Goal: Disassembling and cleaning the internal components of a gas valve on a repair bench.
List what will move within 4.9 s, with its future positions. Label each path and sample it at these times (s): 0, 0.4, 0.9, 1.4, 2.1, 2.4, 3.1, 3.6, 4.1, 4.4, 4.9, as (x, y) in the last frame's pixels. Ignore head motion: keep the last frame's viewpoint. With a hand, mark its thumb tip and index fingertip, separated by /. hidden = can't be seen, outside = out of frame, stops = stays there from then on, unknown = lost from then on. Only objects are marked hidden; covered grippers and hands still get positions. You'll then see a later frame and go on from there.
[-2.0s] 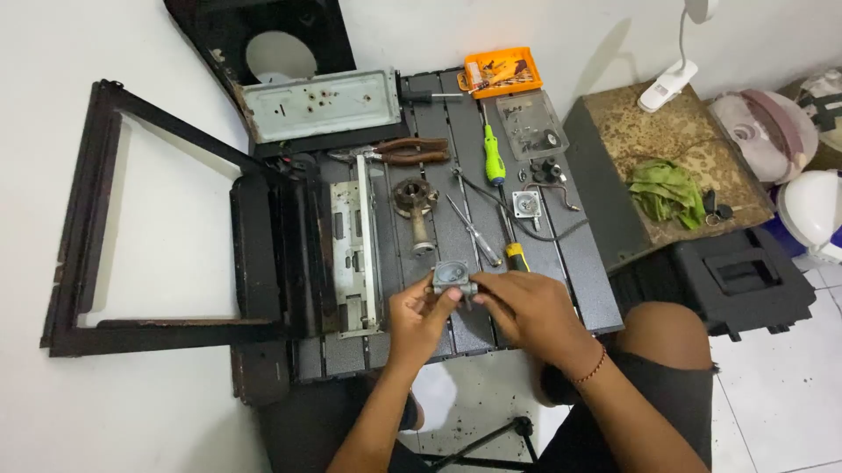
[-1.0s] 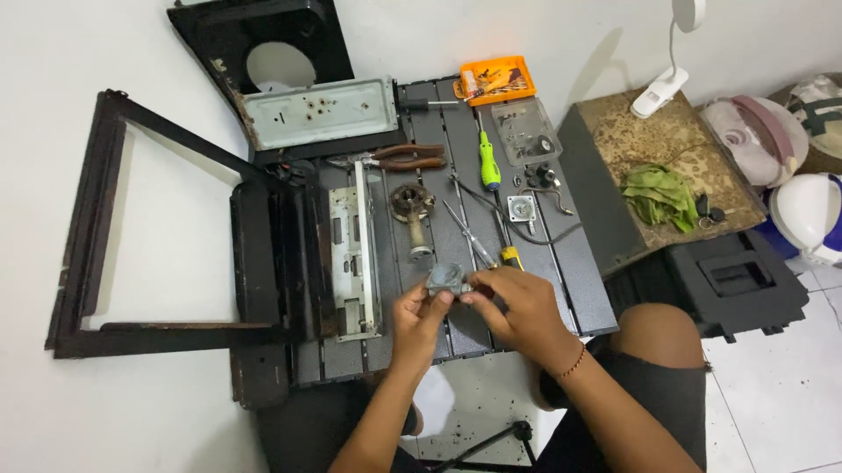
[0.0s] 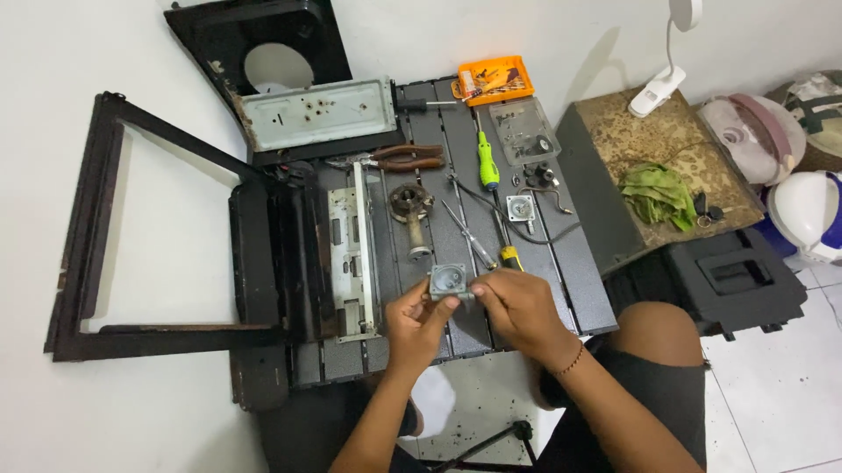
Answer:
left hand: (458, 296)/(455, 277) (454, 292)/(453, 279) (452, 295)/(449, 284) (456, 298)/(451, 283) (463, 295)/(457, 284) (464, 299)/(459, 290) (463, 299)/(462, 288) (452, 293)/(454, 302) (455, 295)/(457, 298) (423, 287)/(456, 287) (426, 286)/(456, 291)
right hand: (476, 286)/(469, 292) (469, 290)/(463, 278) (467, 298)/(462, 286) (471, 304)/(463, 285) (473, 304)/(468, 286) (476, 309)/(469, 290) (470, 302)/(473, 305) (465, 307)/(473, 299) (460, 307)/(474, 312) (450, 312)/(460, 299) (457, 313)/(457, 317)

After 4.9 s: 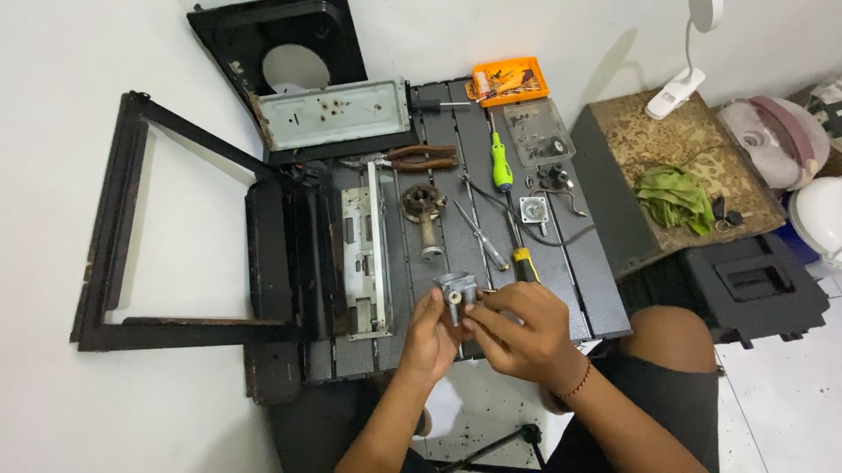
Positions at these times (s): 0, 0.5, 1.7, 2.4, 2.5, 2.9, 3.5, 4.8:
gray cast-metal gas valve body: (458, 289) (457, 289) (459, 287) (433, 287) (436, 289) (437, 293) (448, 298) (457, 299)
small valve stem with spring: (485, 290) (485, 290) (485, 290) (485, 290) (485, 290) (484, 292) (479, 292) (466, 298)
left hand: (436, 285)/(466, 291) (436, 286)/(457, 297) (481, 313)/(462, 267) (412, 284)/(451, 274) (416, 285)/(448, 272) (418, 286)/(449, 272) (431, 289)/(458, 286) (450, 292)/(470, 283)
right hand: (468, 312)/(467, 316) (473, 308)/(462, 311) (485, 300)/(481, 283) (507, 298)/(500, 280) (502, 304)/(498, 284) (495, 296)/(493, 294) (482, 296)/(480, 290) (467, 303)/(465, 296)

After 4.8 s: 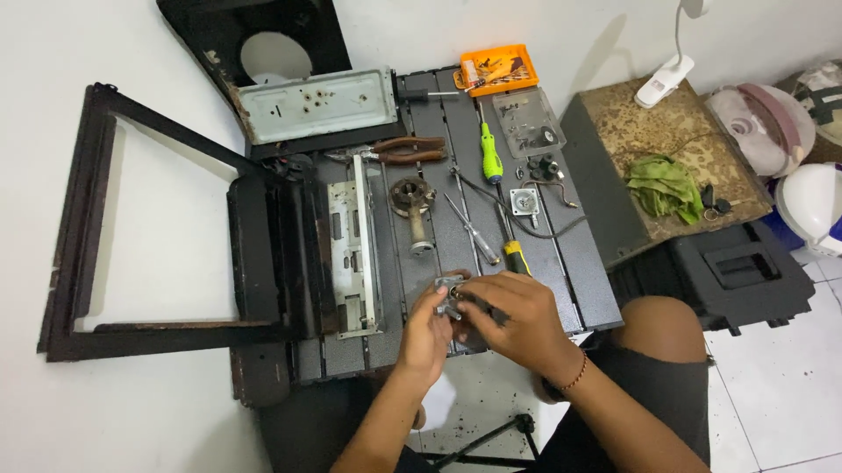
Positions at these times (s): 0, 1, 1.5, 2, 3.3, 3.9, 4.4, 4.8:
left hand: (441, 287)/(461, 277) (458, 295)/(468, 273) (459, 305)/(466, 275) (458, 311)/(468, 286) (443, 292)/(463, 285) (434, 285)/(455, 279) stops
right hand: (459, 299)/(456, 292) (463, 294)/(460, 288) (465, 303)/(460, 294) (461, 308)/(462, 299) (477, 281)/(472, 272) (531, 133)/(542, 143) (532, 133)/(543, 141) (533, 132)/(527, 136)

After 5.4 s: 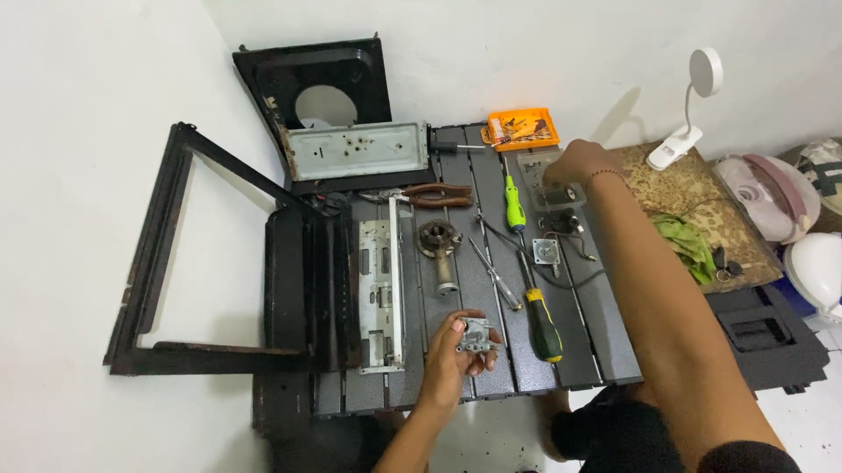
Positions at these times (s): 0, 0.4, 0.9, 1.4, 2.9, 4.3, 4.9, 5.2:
left hand: (463, 324)/(485, 322) (464, 324)/(484, 320) (463, 323)/(484, 319) (450, 316)/(469, 312) (458, 316)/(474, 311) (474, 328)/(480, 312) (467, 329)/(468, 304) (472, 329)/(469, 297)
right hand: (546, 182)/(564, 179) (546, 185)/(565, 176) (546, 177)/(565, 172) (511, 330)/(517, 321) (503, 317)/(492, 311) (489, 330)/(477, 320) (492, 325)/(482, 322) (497, 324)/(488, 319)

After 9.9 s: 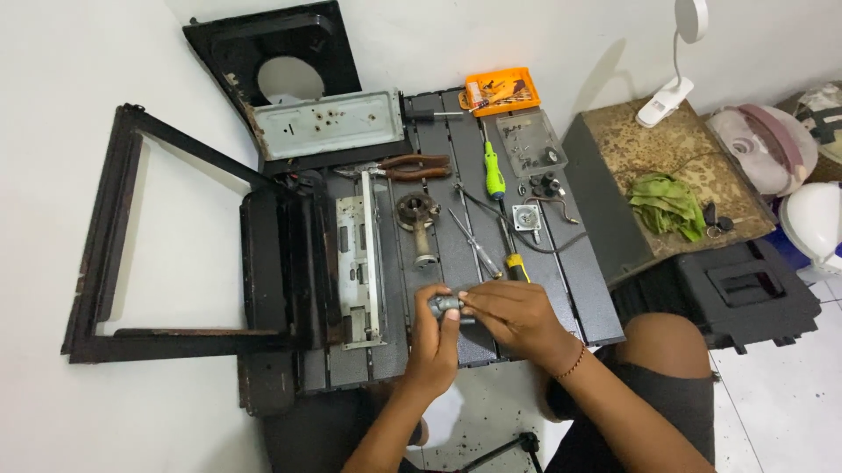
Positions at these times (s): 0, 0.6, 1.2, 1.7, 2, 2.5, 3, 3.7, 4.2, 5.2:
gray cast-metal gas valve body: (446, 305) (444, 306) (447, 312) (449, 311) (445, 309) (450, 308) (454, 318) (449, 314) (444, 327) (439, 324)
tiny metal retaining piece: hidden (464, 304) (466, 311) (465, 308) (462, 306) (466, 304) (472, 311) (469, 310) (463, 328) (456, 328)
left hand: (450, 312)/(449, 293) (448, 314)/(451, 294) (452, 322)/(454, 300) (452, 319)/(449, 297) (449, 316)/(446, 295) (457, 314)/(458, 302) (469, 322)/(467, 305) (469, 315)/(462, 304) (474, 347)/(457, 318) (475, 335)/(452, 320)
right hand: (463, 312)/(462, 300) (468, 312)/(464, 302) (472, 320)/(469, 312) (469, 316)/(465, 307) (467, 314)/(461, 304) (470, 308)/(464, 296) (473, 317)/(466, 305) (471, 316)/(471, 311) (460, 335)/(462, 327) (458, 332)/(453, 324)

